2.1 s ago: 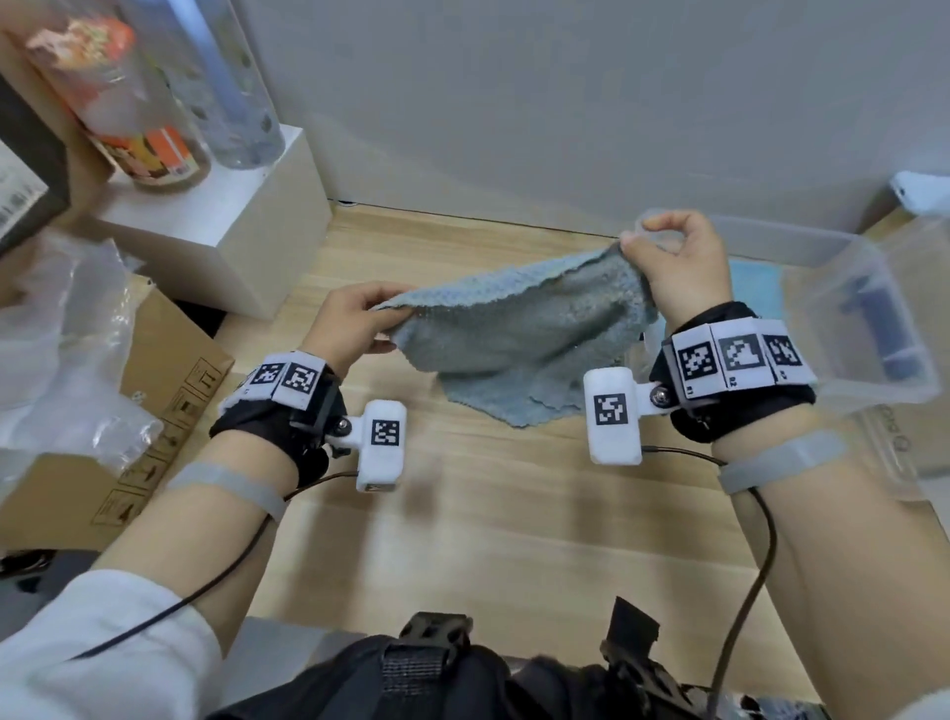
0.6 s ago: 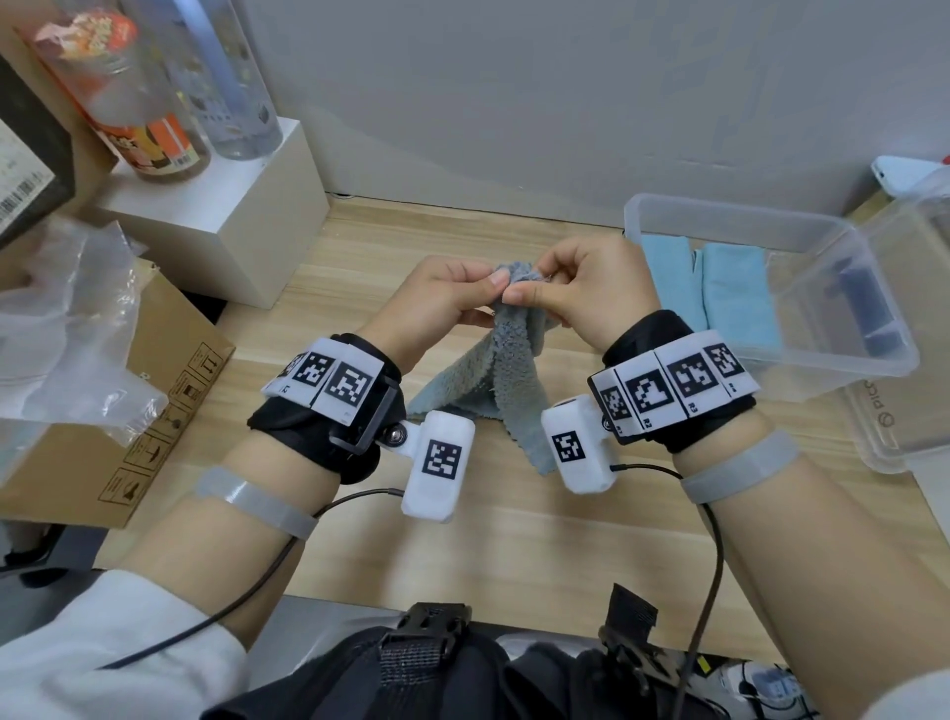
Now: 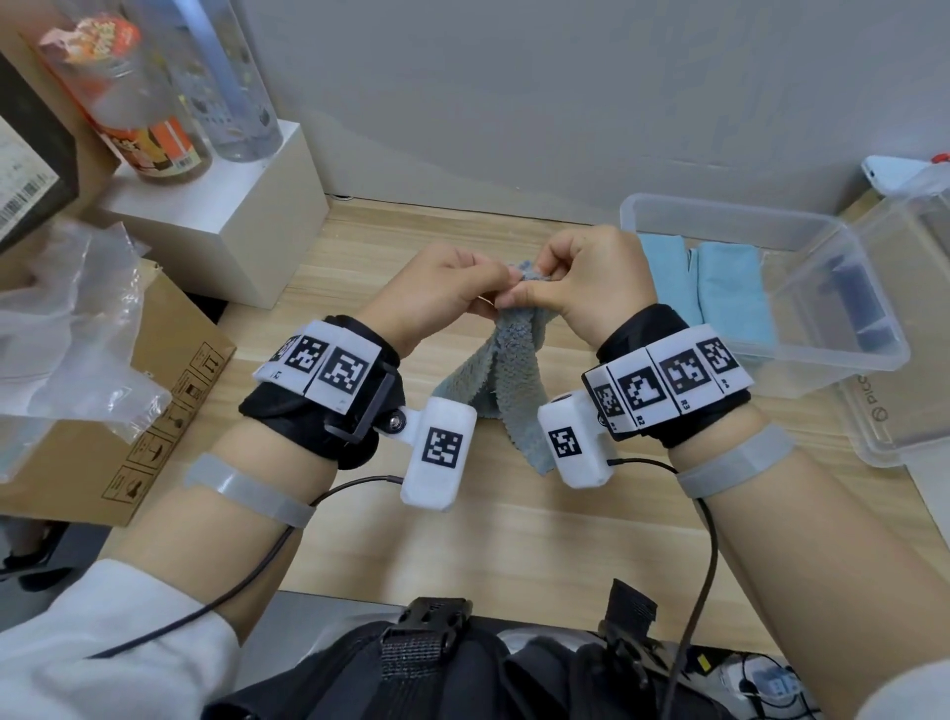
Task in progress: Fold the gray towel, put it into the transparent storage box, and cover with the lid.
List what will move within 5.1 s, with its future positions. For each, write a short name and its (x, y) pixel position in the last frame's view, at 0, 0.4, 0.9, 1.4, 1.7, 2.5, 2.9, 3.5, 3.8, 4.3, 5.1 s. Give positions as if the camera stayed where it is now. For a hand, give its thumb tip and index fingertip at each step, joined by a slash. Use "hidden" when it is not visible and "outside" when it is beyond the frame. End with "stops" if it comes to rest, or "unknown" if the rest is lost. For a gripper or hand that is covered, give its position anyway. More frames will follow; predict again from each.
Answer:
gray knitted towel: (508, 364) (496, 298) (484, 236) (499, 250) (490, 272) (484, 386) (486, 388) (486, 386) (487, 367) (487, 361) (483, 389)
left hand: (522, 277)/(525, 302) (472, 186)/(457, 222) (385, 130)/(401, 165) (398, 132)/(427, 154) (407, 149)/(430, 167) (434, 417)/(437, 426) (436, 406)/(443, 423) (432, 474)/(452, 424) (440, 414)/(444, 412) (431, 357)/(426, 370) (430, 367)/(434, 383)
right hand: (487, 295)/(541, 289) (536, 292)/(567, 304) (541, 175)/(558, 154) (570, 160)/(590, 137) (551, 176)/(565, 132) (523, 434)/(531, 423) (517, 423)/(535, 423) (525, 477)/(515, 435) (526, 412)/(524, 407) (531, 360)/(536, 355) (522, 383)/(528, 401)

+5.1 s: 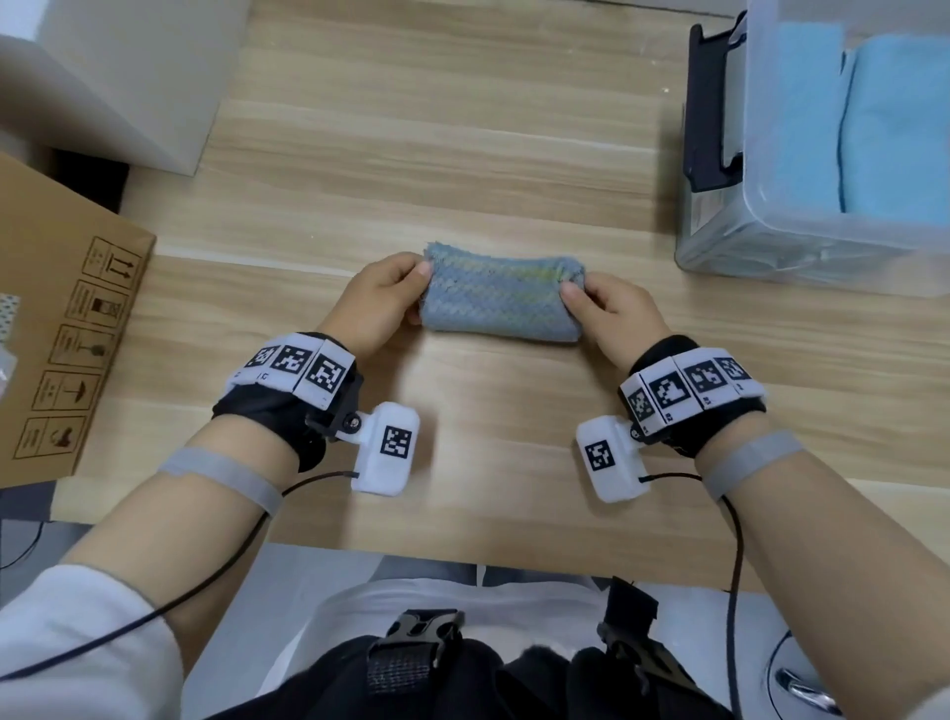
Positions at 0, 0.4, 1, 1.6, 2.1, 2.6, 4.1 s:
gray knitted towel: (502, 294) (508, 285) (555, 317) outside outside outside outside
left hand: (427, 264)/(433, 287) (479, 275)/(461, 225) (529, 331)/(551, 267) (811, 82)/(797, 38) (775, 114)/(769, 63) (783, 111)/(771, 68) (757, 101)/(750, 51)
right hand: (558, 285)/(563, 308) (553, 255)/(564, 231) (565, 353)/(553, 273) outside unknown

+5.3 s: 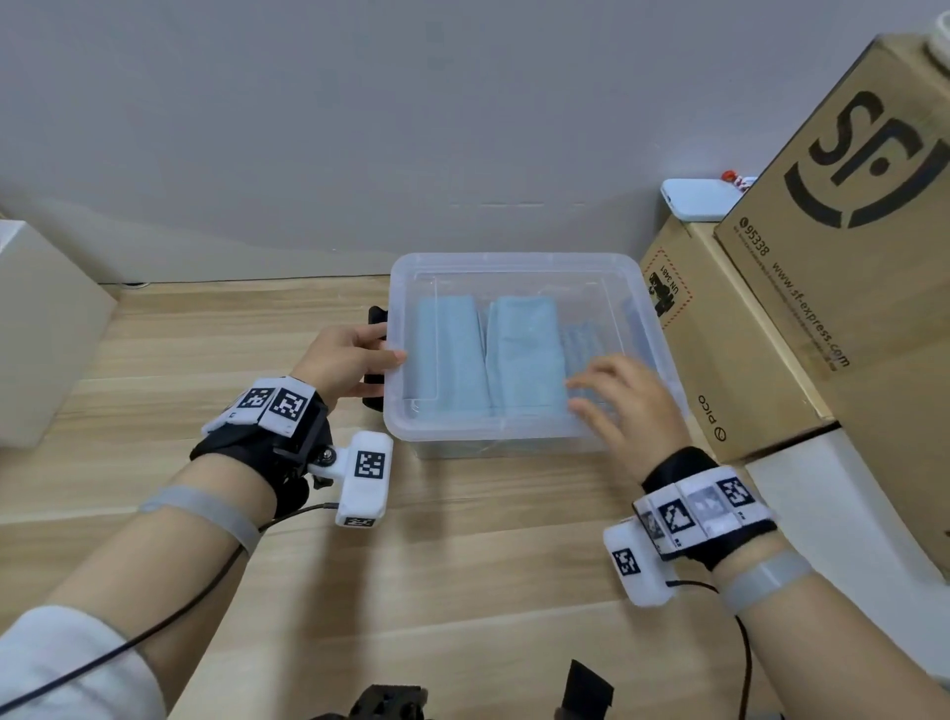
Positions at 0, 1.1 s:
right hand: (566, 395)/(568, 382) (642, 350)/(688, 313)

